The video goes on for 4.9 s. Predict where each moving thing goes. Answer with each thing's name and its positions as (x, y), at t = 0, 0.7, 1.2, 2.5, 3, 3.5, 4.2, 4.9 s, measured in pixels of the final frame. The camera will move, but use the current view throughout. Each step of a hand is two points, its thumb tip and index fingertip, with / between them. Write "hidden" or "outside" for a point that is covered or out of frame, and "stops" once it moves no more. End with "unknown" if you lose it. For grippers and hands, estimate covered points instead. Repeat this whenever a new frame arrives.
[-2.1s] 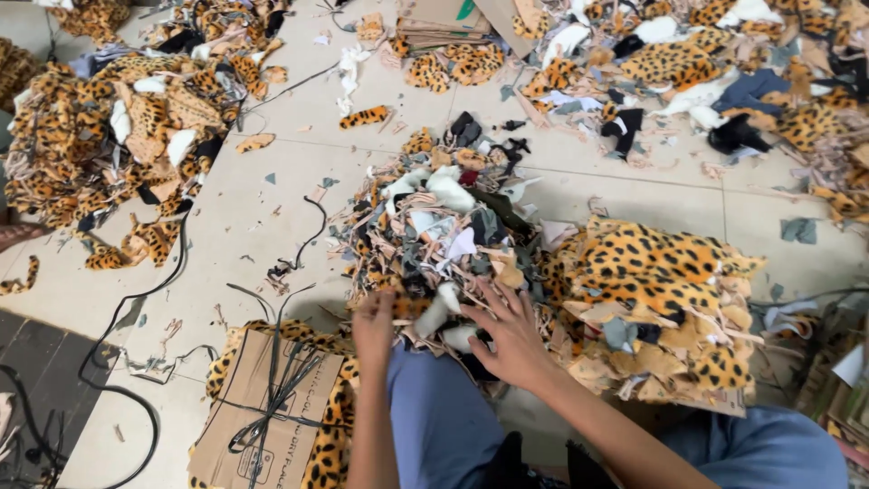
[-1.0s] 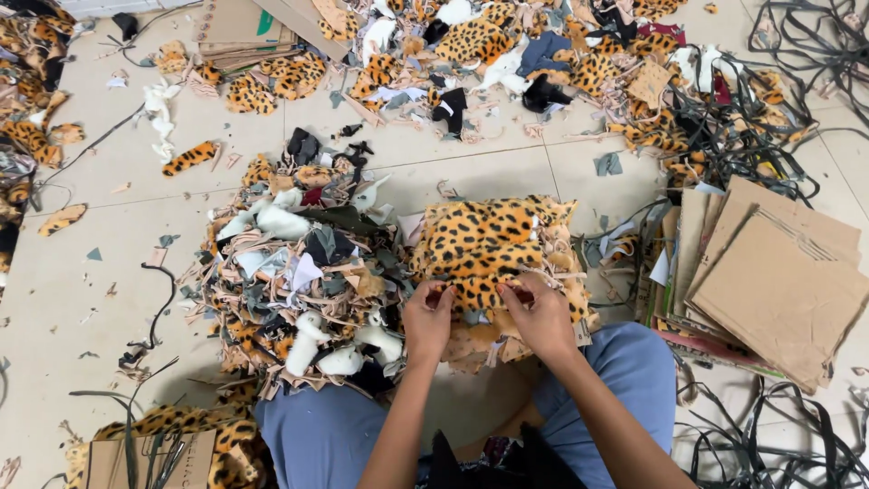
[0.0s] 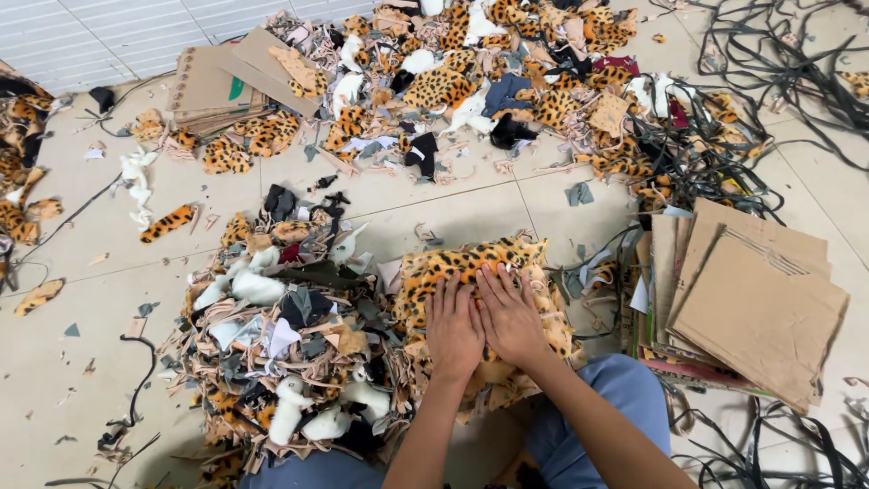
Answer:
bunch of blue and mixed fabric scraps: (489, 96) (489, 96) (489, 96) (506, 128) (385, 176) (315, 294) (323, 288) (323, 288)
long leopard-print fabric piece: (439, 88) (439, 88) (439, 88) hidden hidden hidden (204, 346) (377, 412)
left hand: (474, 301)/(472, 289) (475, 292)/(477, 274) (481, 295)/(479, 286) (484, 129)/(473, 110) (372, 180)/(355, 183) (302, 293)/(266, 296) (214, 358)/(207, 369) (358, 418)/(355, 431)
right hand: (479, 306)/(475, 273) (480, 306)/(483, 272) (480, 318)/(481, 279) (520, 147)/(534, 122) (391, 186)/(405, 173) (365, 295)/(352, 255) (365, 438)/(350, 408) (367, 421)/(372, 401)

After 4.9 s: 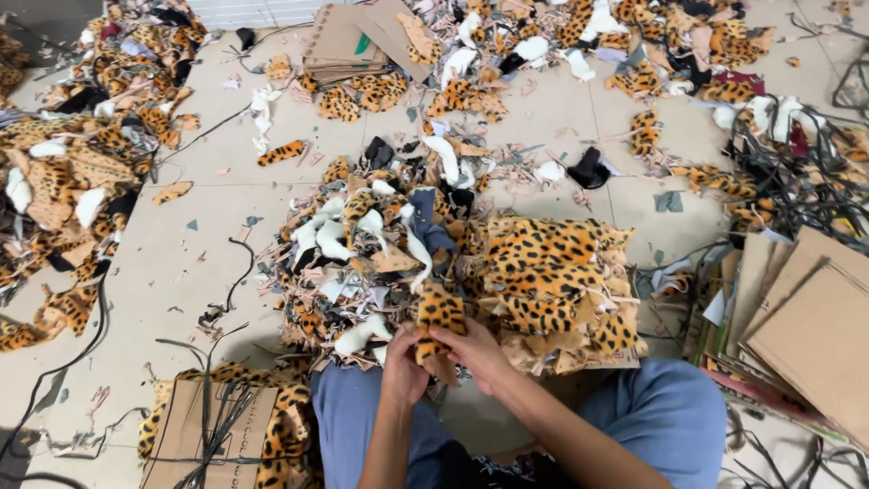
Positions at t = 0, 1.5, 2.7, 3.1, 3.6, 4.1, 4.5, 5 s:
long leopard-print fabric piece: (439, 326) (609, 267) stops
left hand: (419, 331)/(413, 341) (602, 317)/(595, 304) (588, 312)/(588, 299) (604, 331)/(610, 318) (552, 296)/(561, 279) (546, 296)/(548, 284) stops
right hand: (431, 328)/(433, 320) (617, 238)/(616, 213) (630, 324)/(614, 292) (606, 272)/(592, 245) (590, 272)/(592, 237) (564, 280)/(573, 245) (554, 283)/(569, 249) (556, 282)/(571, 249)

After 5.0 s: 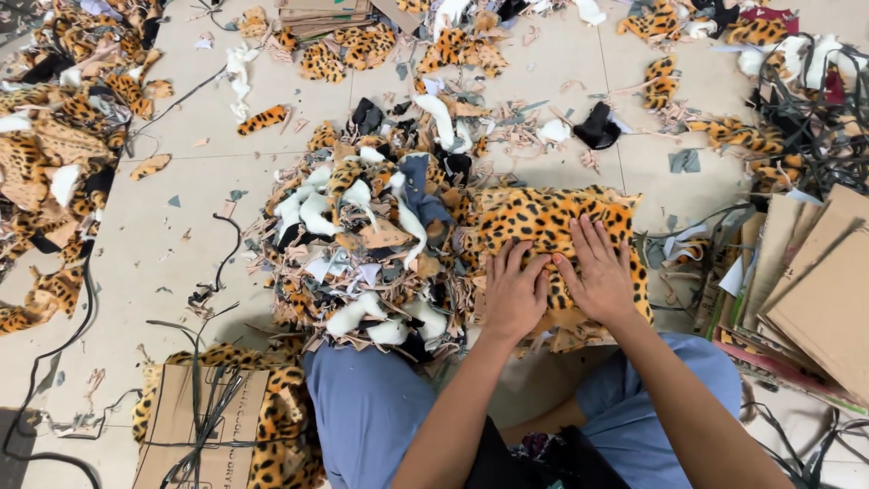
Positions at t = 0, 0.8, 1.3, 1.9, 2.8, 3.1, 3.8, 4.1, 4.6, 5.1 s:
left hand: (544, 272)/(548, 258) (570, 229)/(567, 206) (565, 226)/(560, 203) (561, 233)/(560, 206) (568, 225)/(567, 199) (550, 216)/(549, 187) (499, 218)/(492, 225) (501, 217)/(494, 218) (492, 202)/(494, 200) (478, 222)/(479, 219)
right hand: (555, 257)/(572, 220) (558, 264)/(567, 226) (558, 258)/(566, 223) (569, 236)/(575, 204) (566, 233)/(573, 210) (554, 240)/(575, 207) stops

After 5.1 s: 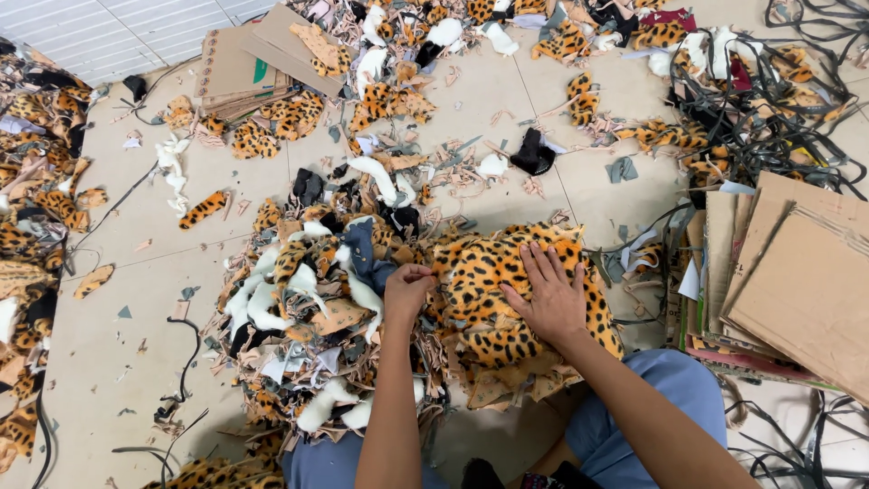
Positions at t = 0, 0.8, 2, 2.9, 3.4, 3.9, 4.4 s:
square brown cardboard sheet: (812, 297) (812, 297) (812, 297) (812, 297) (812, 297) (817, 298) (776, 295)
left hand: (430, 278)/(431, 274) (483, 284)/(480, 261) (480, 389)/(485, 387) (477, 384)/(483, 381) (519, 338)/(526, 338) (713, 314)/(714, 303) (704, 313)/(684, 307)
right hand: (503, 288)/(522, 248) (502, 288)/(523, 247) (478, 318)/(483, 273) (481, 312)/(486, 270) (549, 302)/(566, 265) outside (844, 387)/(864, 378)

